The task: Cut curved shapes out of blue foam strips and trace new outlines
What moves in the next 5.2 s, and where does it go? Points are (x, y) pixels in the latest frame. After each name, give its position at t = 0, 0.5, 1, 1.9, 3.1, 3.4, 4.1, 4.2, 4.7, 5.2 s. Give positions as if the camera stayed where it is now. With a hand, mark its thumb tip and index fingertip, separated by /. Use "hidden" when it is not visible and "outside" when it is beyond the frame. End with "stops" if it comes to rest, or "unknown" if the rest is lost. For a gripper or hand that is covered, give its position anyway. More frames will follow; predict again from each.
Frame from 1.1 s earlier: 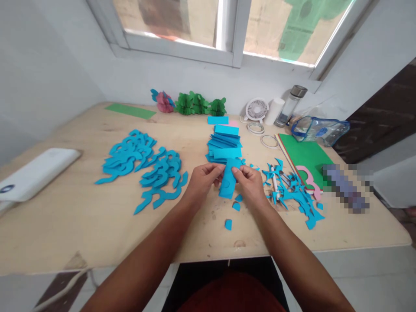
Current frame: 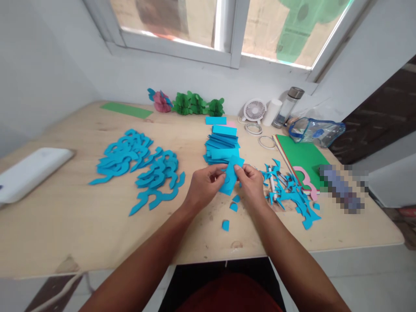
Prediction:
left hand: (224, 175)/(229, 168) (224, 175)/(228, 168) (227, 173)/(228, 168) (229, 177)/(231, 171) (226, 173)/(225, 168) (226, 172)/(226, 169) (229, 187)/(226, 193) (229, 186)/(226, 194) (227, 189)/(225, 190) (226, 173)/(223, 180)
right hand: (235, 166)/(242, 179) (235, 166)/(242, 179) (234, 166)/(241, 180) (237, 165)/(236, 171) unknown

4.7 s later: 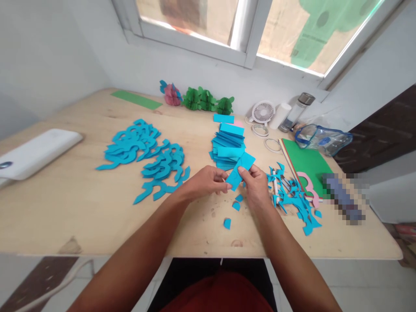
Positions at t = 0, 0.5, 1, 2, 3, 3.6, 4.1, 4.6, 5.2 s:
blue foam strip with traced curve: (240, 172) (234, 175) (234, 179) (208, 196) (204, 197) stops
pile of blue foam offcuts: (291, 194) (291, 194) (291, 194) (291, 194) (299, 200) (294, 196) (299, 199) (294, 193) (291, 193)
left hand: (233, 187)/(230, 189) (233, 172)/(229, 178) (234, 176)/(227, 181) (208, 193)/(202, 198) (203, 198)/(197, 200) stops
right hand: (238, 168)/(238, 170) (232, 171)/(233, 174) (231, 172)/(235, 179) (224, 218)/(223, 215) (246, 185)/(244, 187) (222, 202)/(220, 195) (248, 172)/(247, 166) (271, 184)/(270, 186) (263, 175)/(262, 176)

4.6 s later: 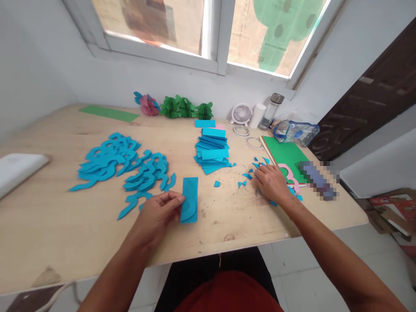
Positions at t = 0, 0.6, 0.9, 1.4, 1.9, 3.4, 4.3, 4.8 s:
blue foam strip with traced curve: (190, 200) (189, 200) (188, 199) (189, 200) (188, 200) (189, 201) (190, 201) (213, 197)
left hand: (188, 197)/(184, 203) (188, 197)/(184, 204) (188, 197)/(183, 203) (187, 197)/(183, 203) (187, 197)/(184, 203) (188, 199)/(184, 204) (190, 198)/(185, 204) (212, 195)/(208, 200)
right hand: (255, 178)/(254, 180) (247, 170)/(246, 172) (253, 168)/(251, 165) (241, 159)/(239, 161) (237, 167)/(235, 168) (261, 176)/(258, 177) (261, 181)/(261, 184) (225, 205)/(220, 204)

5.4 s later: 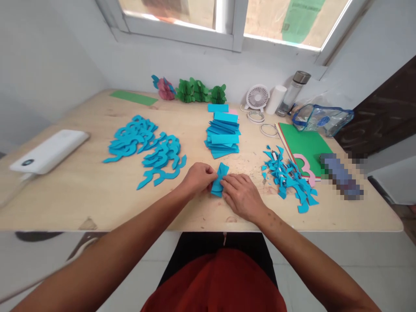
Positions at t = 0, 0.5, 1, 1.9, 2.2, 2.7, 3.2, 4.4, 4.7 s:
left hand: (214, 179)/(214, 184) (213, 178)/(212, 184) (207, 175)/(210, 178) (210, 180)/(218, 176) (210, 180)/(218, 176) (210, 180)/(218, 176) (210, 180)/(217, 178) (209, 188)/(218, 177) (209, 188)/(218, 177)

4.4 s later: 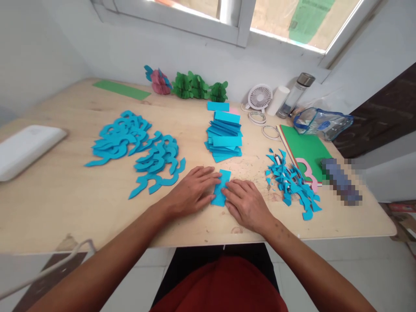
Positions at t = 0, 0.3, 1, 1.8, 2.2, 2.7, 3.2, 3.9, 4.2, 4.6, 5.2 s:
white pen: (278, 160) (278, 160) hidden hidden hidden hidden hidden (295, 169) (296, 158) (335, 153) (238, 177)
right hand: (226, 204)/(220, 193) (226, 204)/(220, 193) (226, 204)/(220, 194) (226, 204)/(220, 193) (228, 204)/(222, 195) (294, 170)/(292, 171) (277, 170)/(280, 170) (292, 164)/(287, 161) (305, 162)/(295, 151) (320, 151)/(324, 146) (229, 169)/(224, 163)

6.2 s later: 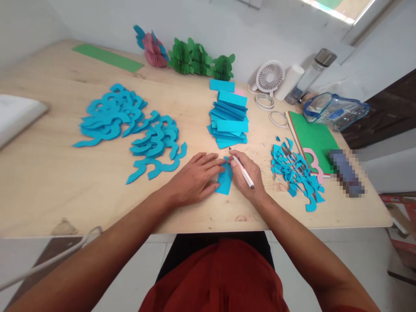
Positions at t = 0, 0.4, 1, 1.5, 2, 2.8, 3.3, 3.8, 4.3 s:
white pen: (242, 169) (241, 170) (243, 177) (240, 176) (240, 176) (240, 176) (253, 164) (249, 158) (248, 159)
right hand: (232, 163)/(227, 153) (232, 164)/(226, 154) (232, 167)/(224, 161) (230, 168)/(223, 162) (230, 168)/(223, 161) (230, 168)/(223, 162) (237, 160)/(233, 159) stops

